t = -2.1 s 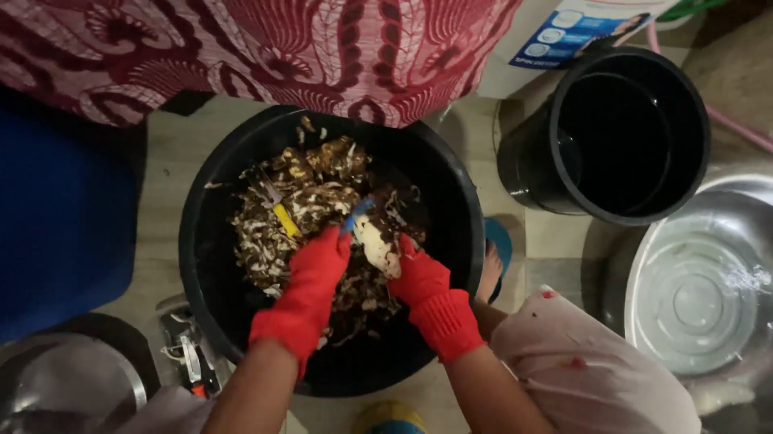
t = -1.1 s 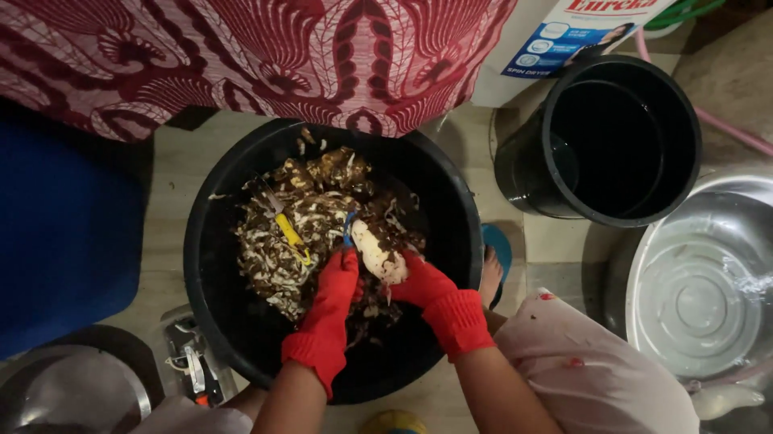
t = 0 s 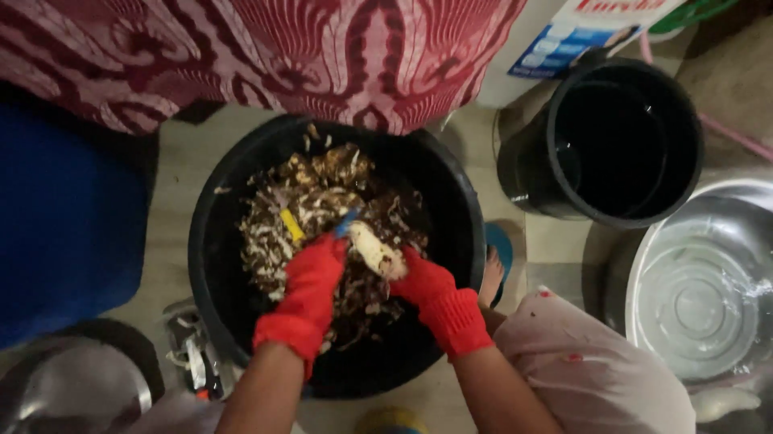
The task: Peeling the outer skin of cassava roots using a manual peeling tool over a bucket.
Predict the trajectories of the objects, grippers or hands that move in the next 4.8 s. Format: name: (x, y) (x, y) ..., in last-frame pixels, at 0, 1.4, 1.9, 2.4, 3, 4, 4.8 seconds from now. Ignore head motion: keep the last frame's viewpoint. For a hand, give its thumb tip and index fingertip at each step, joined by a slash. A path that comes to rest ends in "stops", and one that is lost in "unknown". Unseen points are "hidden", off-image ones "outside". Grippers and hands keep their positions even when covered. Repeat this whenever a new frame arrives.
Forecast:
blue peeler: (344, 227) (340, 214) (338, 228) (346, 227) (356, 234) (384, 263) (340, 231)
left hand: (343, 240)/(333, 243) (348, 230)/(338, 234) (350, 244)/(335, 235) (347, 243)/(341, 240) (349, 254)/(341, 251) (376, 283)/(369, 274) (349, 245)/(340, 249)
right hand: (379, 283)/(401, 242) (383, 280)/(398, 248) (366, 289)/(377, 254) (377, 282)/(396, 245) (379, 275)/(394, 247) (381, 277)/(399, 235) (396, 280)/(396, 246)

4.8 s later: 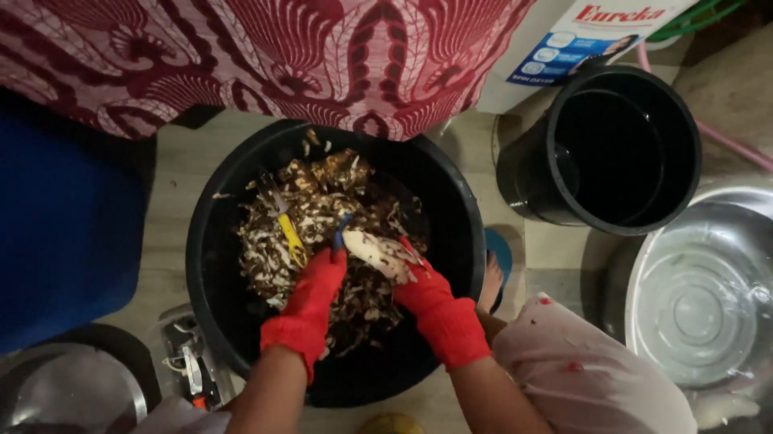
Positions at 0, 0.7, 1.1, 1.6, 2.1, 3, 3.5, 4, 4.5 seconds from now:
pale, partly peeled cassava root: (380, 256) (365, 257) (385, 252) (384, 253) (386, 249) (372, 245) (373, 247) (378, 254) (383, 253)
blue peeler: (339, 236) (374, 273) (356, 235) (355, 237) (364, 242) (387, 265) (384, 267) (344, 241) (359, 247)
left hand: (348, 250)/(339, 254) (369, 294)/(362, 277) (352, 259)/(343, 242) (352, 256)/(344, 249) (358, 269)/(342, 258) (379, 286)/(373, 269) (378, 284)/(373, 267) (341, 258)/(332, 254) (357, 268)/(353, 278)
right hand: (396, 286)/(396, 251) (368, 295)/(385, 255) (394, 277)/(413, 242) (384, 280)/(403, 238) (389, 278)/(408, 238) (387, 280)/(404, 239) (386, 283)/(405, 242) (390, 286)/(406, 245) (386, 285)/(404, 239)

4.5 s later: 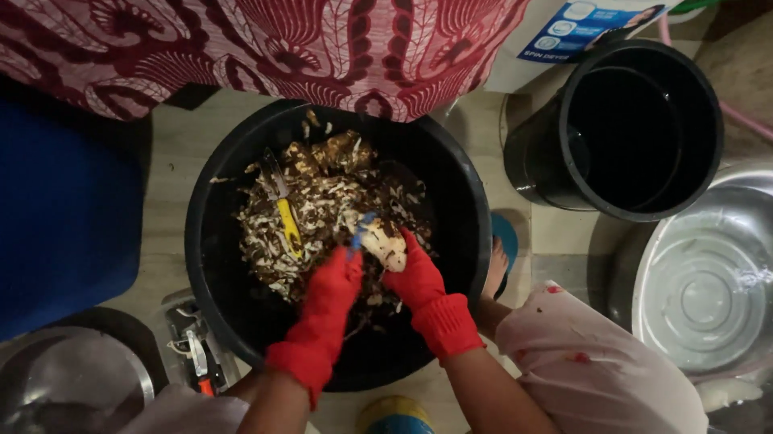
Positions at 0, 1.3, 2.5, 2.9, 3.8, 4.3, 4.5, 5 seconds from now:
pale, partly peeled cassava root: (383, 242) (375, 238) (389, 234) (367, 247) (377, 237) (389, 226) (392, 229) (386, 225)
blue peeler: (359, 236) (339, 220) (359, 224) (374, 254) (356, 229) (334, 208) (372, 226) (344, 211)
left hand: (356, 258)/(352, 268) (341, 234)/(330, 233) (361, 244)/(350, 240) (372, 275)/(354, 273) (355, 253)/(344, 243) (334, 225)/(330, 236) (370, 245)/(358, 254) (345, 231)/(342, 236)
right hand: (386, 275)/(405, 228) (388, 270)/(402, 227) (398, 265)/(405, 221) (381, 271)/(390, 245) (382, 265)/(396, 228) (394, 262)/(405, 244) stops

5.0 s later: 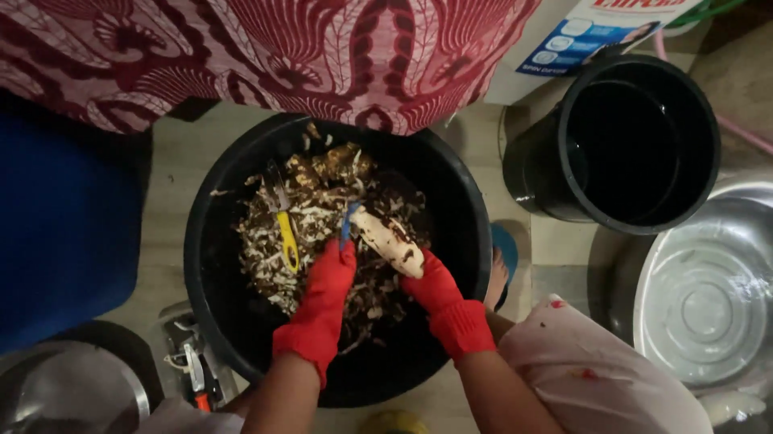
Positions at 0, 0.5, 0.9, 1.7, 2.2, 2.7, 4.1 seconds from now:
pale, partly peeled cassava root: (389, 240) (389, 249) (377, 265) (367, 270) (380, 254) (380, 251) (374, 271)
blue peeler: (347, 225) (376, 235) (373, 258) (339, 261) (341, 238) (341, 232) (319, 239)
left hand: (347, 246)/(344, 250) (372, 253)/(360, 253) (369, 276)/(350, 279) (338, 283)/(336, 281) (344, 246)/(338, 241) (339, 243)/(328, 237) (316, 261)/(311, 254)
right hand: (401, 277)/(409, 262) (403, 271)/(408, 244) (399, 288)/(400, 257) (351, 307)/(356, 282) (385, 295)/(396, 253) (386, 290)/(399, 245) (378, 326)/(391, 263)

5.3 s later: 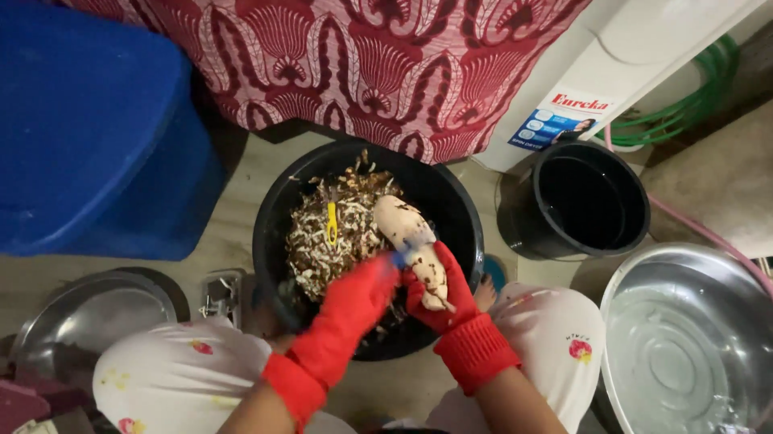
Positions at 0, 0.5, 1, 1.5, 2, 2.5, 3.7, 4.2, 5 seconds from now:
pale, partly peeled cassava root: (412, 246) (413, 253) (403, 268) (406, 264) (414, 262) (392, 274) (408, 279) (406, 278) (426, 247)
blue peeler: (405, 253) (384, 239) (391, 202) (387, 213) (401, 219) (369, 193) (397, 205) (361, 223) (386, 246)
left hand: (395, 282)/(392, 260) (362, 261)/(359, 248) (388, 211)/(377, 210) (361, 233)/(357, 221) (380, 272)/(379, 250) (379, 210)/(377, 221) (367, 254)/(365, 240) (348, 263)/(343, 269) (332, 218)/(325, 219)
right hand: (429, 257)/(414, 268) (447, 249)/(415, 267) (383, 260)/(396, 232) (410, 261)/(393, 269) (429, 256)/(391, 266) (404, 245)/(372, 273) (414, 250)/(376, 281) (421, 247)/(376, 271) (447, 225)/(411, 227)

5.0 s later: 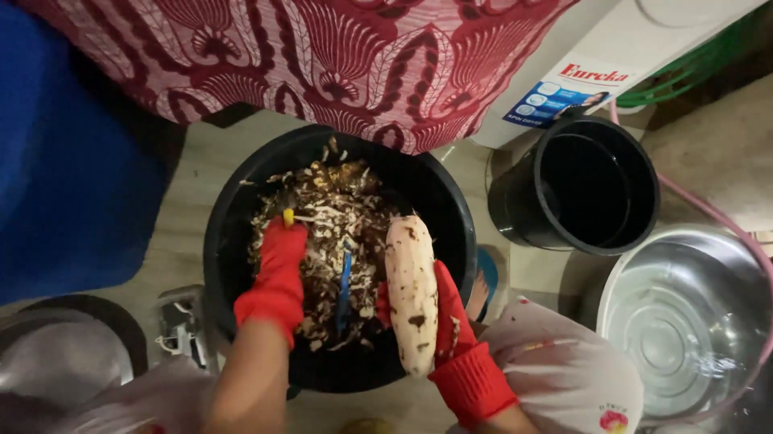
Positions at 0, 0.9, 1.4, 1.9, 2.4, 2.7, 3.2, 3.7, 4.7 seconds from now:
pale, partly peeled cassava root: (412, 293) (422, 247) (439, 208) (423, 215) (421, 240) (406, 241) (412, 225) (413, 240) (389, 262)
yellow-handled peeler: (289, 216) (347, 374) (399, 290) (410, 317) (422, 332) (414, 292) (379, 325) (386, 320) (341, 291)
left hand: (297, 227)/(290, 226) (377, 291)/(378, 228) (393, 275)/(398, 239) (405, 289)/(397, 224) (397, 292)/(380, 217) (392, 266)/(392, 214) (370, 295)/(379, 236) (377, 287)/(382, 233) (368, 268)/(345, 181)
right hand: (437, 265)/(391, 265) (456, 204)/(394, 208) (472, 155)/(411, 175) (451, 168)/(398, 183) (416, 195)/(388, 198) (433, 180)/(393, 199) (420, 170)/(382, 187) (392, 206)/(366, 197) (357, 284)/(352, 198)

